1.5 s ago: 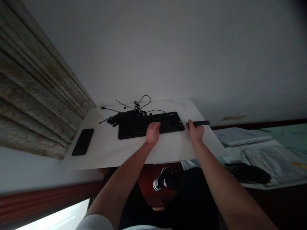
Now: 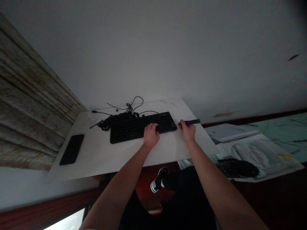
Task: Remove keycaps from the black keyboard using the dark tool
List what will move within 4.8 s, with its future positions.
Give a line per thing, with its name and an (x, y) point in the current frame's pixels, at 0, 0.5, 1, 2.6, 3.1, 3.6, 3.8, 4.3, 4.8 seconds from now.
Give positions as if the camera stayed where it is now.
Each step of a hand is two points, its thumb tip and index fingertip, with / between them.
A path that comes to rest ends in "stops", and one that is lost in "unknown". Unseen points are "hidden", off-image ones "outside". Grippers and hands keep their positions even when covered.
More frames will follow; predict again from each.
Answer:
dark flat prying tool: (190, 122) (172, 119) (164, 119) (190, 122) (189, 121) (189, 122) (191, 122) (189, 121) (171, 119)
left hand: (156, 132)/(158, 126) (158, 132)/(159, 125) (158, 131)/(158, 129) (151, 127)/(152, 122) (103, 136)/(103, 134) (107, 129)/(102, 123) (123, 128)/(123, 122) (161, 130)/(160, 126) (162, 130)/(161, 128)
right hand: (181, 119)/(180, 124) (163, 122)/(165, 125) (158, 125)/(160, 126) (180, 119)/(179, 124) (180, 120)/(178, 124) (180, 119)/(178, 124) (181, 119)/(180, 123) (179, 118)/(179, 123) (162, 122)/(165, 125)

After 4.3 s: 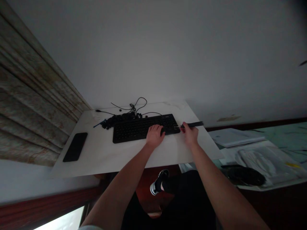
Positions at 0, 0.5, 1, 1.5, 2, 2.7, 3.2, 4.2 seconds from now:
dark flat prying tool: (193, 125) (175, 122) (174, 121) (171, 123) (170, 126) (193, 126) stops
left hand: (164, 132)/(163, 128) (165, 132)/(164, 130) (165, 132)/(164, 131) (165, 132)/(163, 131) (164, 132)/(163, 131) (163, 132)/(165, 129) (125, 126)/(126, 124) (110, 127)/(110, 125)
right hand: (183, 121)/(183, 125) (165, 124)/(168, 127) (164, 125)/(166, 125) (162, 127)/(164, 128) (163, 128)/(163, 130) (182, 122)/(182, 126) unknown

